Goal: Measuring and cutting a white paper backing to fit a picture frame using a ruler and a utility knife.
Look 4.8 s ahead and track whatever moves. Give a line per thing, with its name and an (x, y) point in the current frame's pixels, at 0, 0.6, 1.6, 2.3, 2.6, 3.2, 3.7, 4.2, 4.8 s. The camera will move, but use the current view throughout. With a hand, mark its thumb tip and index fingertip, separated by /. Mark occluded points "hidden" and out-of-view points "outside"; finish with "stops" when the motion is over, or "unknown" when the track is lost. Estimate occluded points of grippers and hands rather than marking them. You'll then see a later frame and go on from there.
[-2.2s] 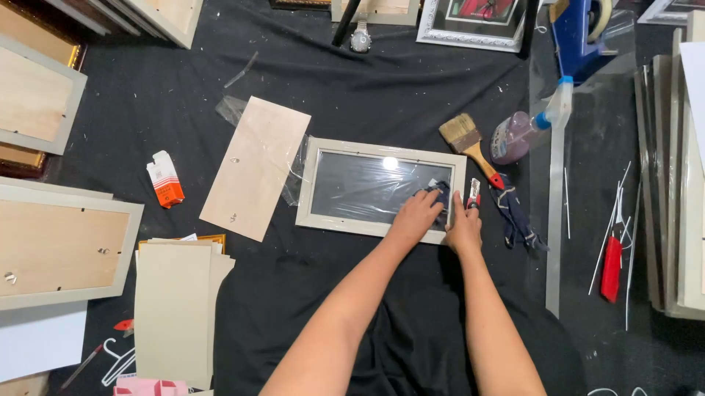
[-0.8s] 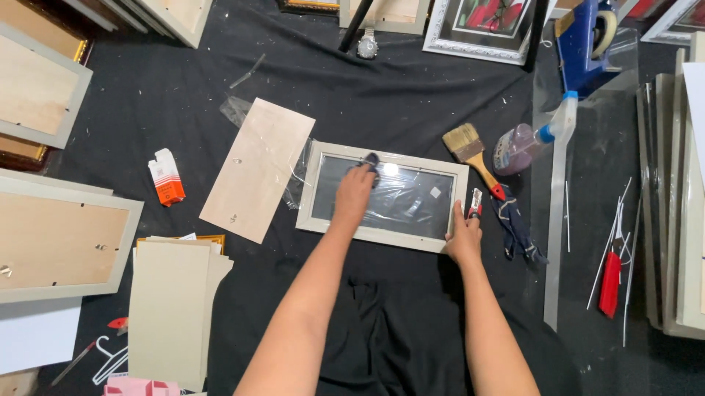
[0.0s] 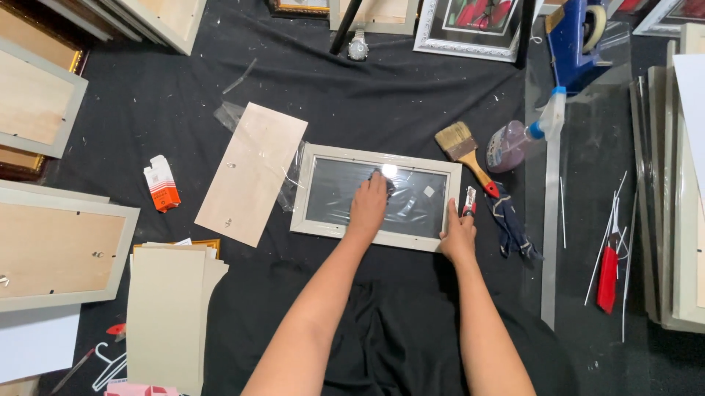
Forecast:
dark blue wiping cloth: (382, 184) (366, 172) (429, 213) (423, 220) (417, 203) (387, 203) (374, 225) (354, 195) (343, 172)
left hand: (385, 194)/(382, 177) (371, 181)/(367, 167) (435, 221)/(446, 215) (420, 222)/(429, 222) (412, 206)/(424, 204) (380, 205)/(395, 204) (364, 227)/(376, 225) (343, 202)/(361, 195) (338, 178)/(347, 171)

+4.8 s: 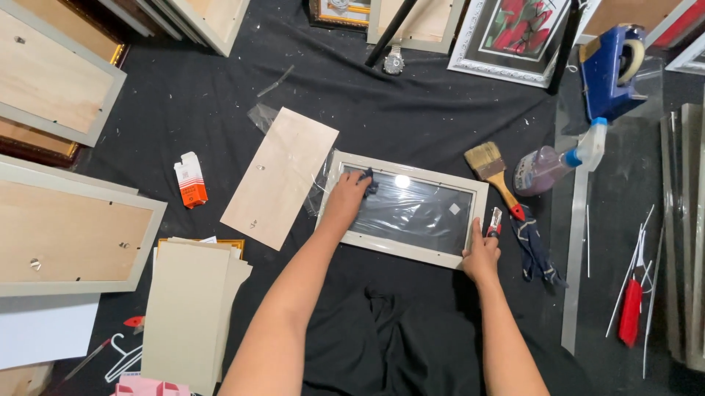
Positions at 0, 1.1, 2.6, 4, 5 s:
dark blue wiping cloth: (367, 181) (354, 222) (412, 212) (426, 201) (468, 199)
left hand: (362, 187)/(371, 181) (345, 228)/(353, 218) (415, 219)/(416, 220) (421, 206)/(422, 201) (464, 208)/(471, 199)

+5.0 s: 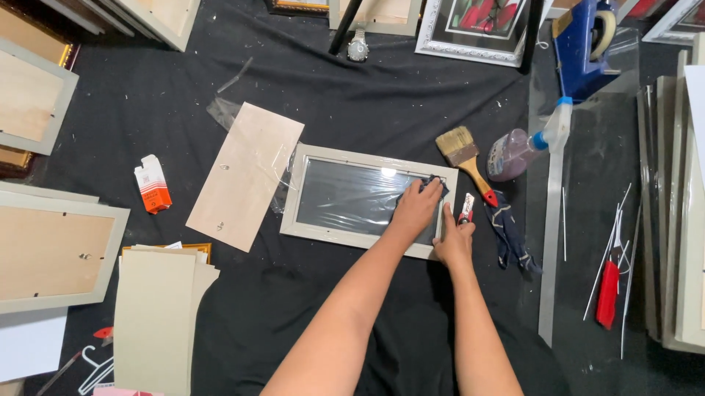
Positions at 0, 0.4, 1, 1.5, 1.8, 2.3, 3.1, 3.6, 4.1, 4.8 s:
dark blue wiping cloth: (436, 186) (433, 216) (398, 222) (343, 209) (396, 219) (387, 220) (359, 191) (304, 168) (368, 183) (312, 185)
left hand: (433, 195)/(440, 186) (424, 222)/(438, 213) (399, 232)/(407, 222) (352, 214)/(350, 202) (407, 229)/(408, 208) (318, 237)/(286, 198) (317, 234)/(284, 195) (316, 232)/(285, 194) stops
right hand: (434, 239)/(448, 206) (435, 241)/(448, 206) (436, 243)/(448, 209) (435, 240)/(447, 211) (445, 235)/(451, 220) (388, 235)/(379, 219) (354, 203)/(352, 196) (299, 176)/(298, 165) (365, 190)/(366, 176) (307, 202)/(305, 185)

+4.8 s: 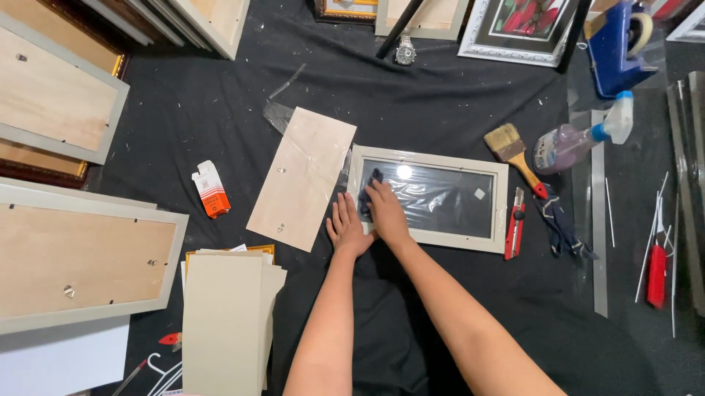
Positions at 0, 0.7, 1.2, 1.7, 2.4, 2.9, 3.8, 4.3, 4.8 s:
dark blue wiping cloth: (373, 187) (392, 194) (369, 191) (439, 218) (360, 207) (480, 216) (472, 226) (475, 188) (471, 186)
right hand: (369, 203)/(367, 187) (382, 209)/(380, 199) (371, 206)/(366, 194) (448, 230)/(441, 219) (377, 218)/(366, 214) (484, 232)/(479, 219) (477, 245)/(472, 224) (474, 193)/(480, 184) (479, 199)/(477, 182)

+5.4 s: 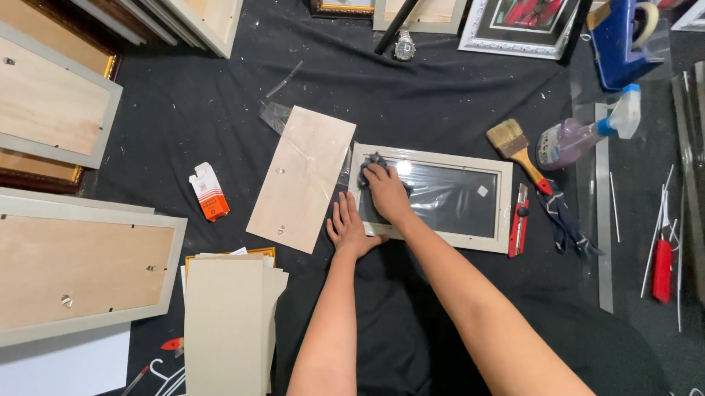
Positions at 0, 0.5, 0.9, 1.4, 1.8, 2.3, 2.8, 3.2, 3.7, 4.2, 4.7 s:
dark blue wiping cloth: (377, 172) (509, 216) (533, 241) stops
wooden paintbrush with red tip: (518, 152) (518, 152) (517, 151) (529, 178) (490, 190) (442, 188) (436, 187) (417, 191) (381, 172) (356, 235) (491, 227)
left hand: (389, 237)/(349, 193) (386, 239)/(346, 193) (386, 239)/(345, 194) (388, 239)/(346, 196) (379, 236)/(328, 208) (379, 240)/(331, 210) (374, 243)/(331, 209) stops
right hand: (373, 185)/(365, 170) (516, 217)/(509, 210) (527, 182)/(543, 170) (530, 173)/(545, 163) (489, 181)/(494, 180) (439, 189)/(440, 185) (444, 186)/(446, 180) (423, 195)/(426, 187) (391, 174)/(391, 167) (374, 226)/(371, 217) (495, 217)/(500, 215)

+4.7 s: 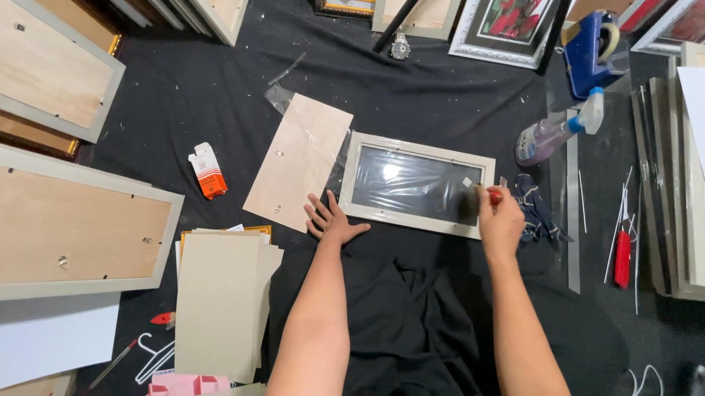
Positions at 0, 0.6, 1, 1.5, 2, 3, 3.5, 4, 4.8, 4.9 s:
wooden paintbrush with red tip: (483, 196) (397, 198) (363, 201) (494, 208) (495, 177) (499, 156) (494, 172) (494, 172) hidden hidden
left hand: (369, 225)/(327, 192) (369, 228)/(327, 191) (368, 229)/(326, 192) (368, 227)/(327, 190) (371, 229)/(327, 191) (363, 232)/(319, 194) (355, 235)/(322, 196) (197, 330)/(189, 323) (31, 373)/outside (18, 374)/outside
right hand: (484, 193)/(488, 192) (393, 197)/(397, 196) (376, 193)/(376, 192) (514, 199)/(517, 202) (507, 172)/(510, 169) (481, 192)/(479, 175) (427, 268)/(420, 255) (281, 276)/(272, 277) (148, 368)/(143, 367) (144, 372)/(140, 371)

